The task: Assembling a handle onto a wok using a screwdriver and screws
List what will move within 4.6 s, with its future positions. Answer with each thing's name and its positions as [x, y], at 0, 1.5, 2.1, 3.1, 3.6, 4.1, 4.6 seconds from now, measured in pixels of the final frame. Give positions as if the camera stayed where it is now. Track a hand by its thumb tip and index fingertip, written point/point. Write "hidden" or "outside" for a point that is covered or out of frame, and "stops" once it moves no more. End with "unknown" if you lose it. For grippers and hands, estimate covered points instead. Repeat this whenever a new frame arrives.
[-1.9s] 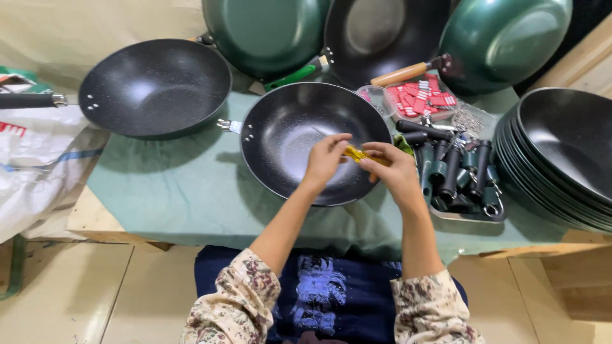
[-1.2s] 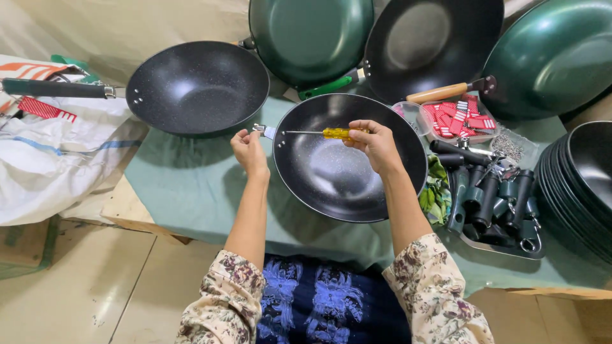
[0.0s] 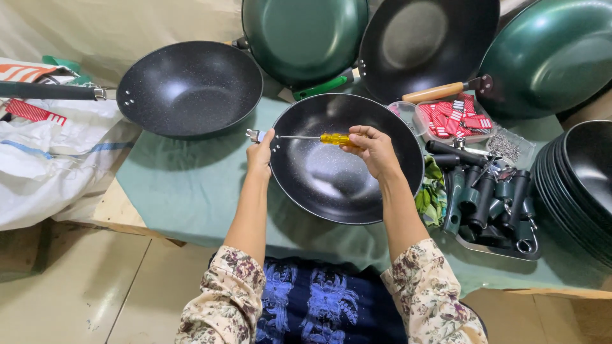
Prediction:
right hand: [348, 136]/[350, 129] [349, 146]/[355, 129] [358, 139]/[360, 127] [361, 143]/[362, 131] [359, 144]/[361, 137] [358, 142]/[359, 133] [356, 146]/[357, 141]

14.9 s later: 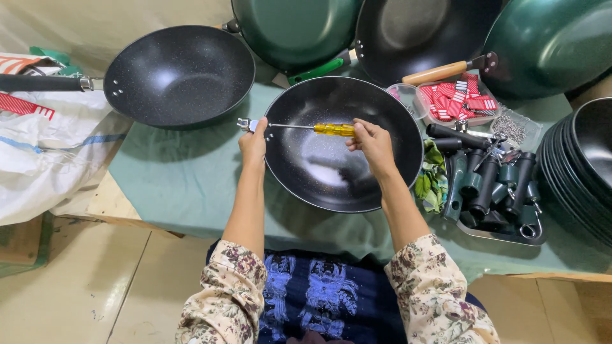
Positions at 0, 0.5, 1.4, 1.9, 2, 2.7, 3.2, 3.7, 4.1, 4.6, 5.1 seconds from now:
left hand: [267, 119]/[265, 130] [266, 120]/[263, 131] [265, 124]/[267, 134] [263, 133]/[263, 146] [263, 132]/[264, 145] stops

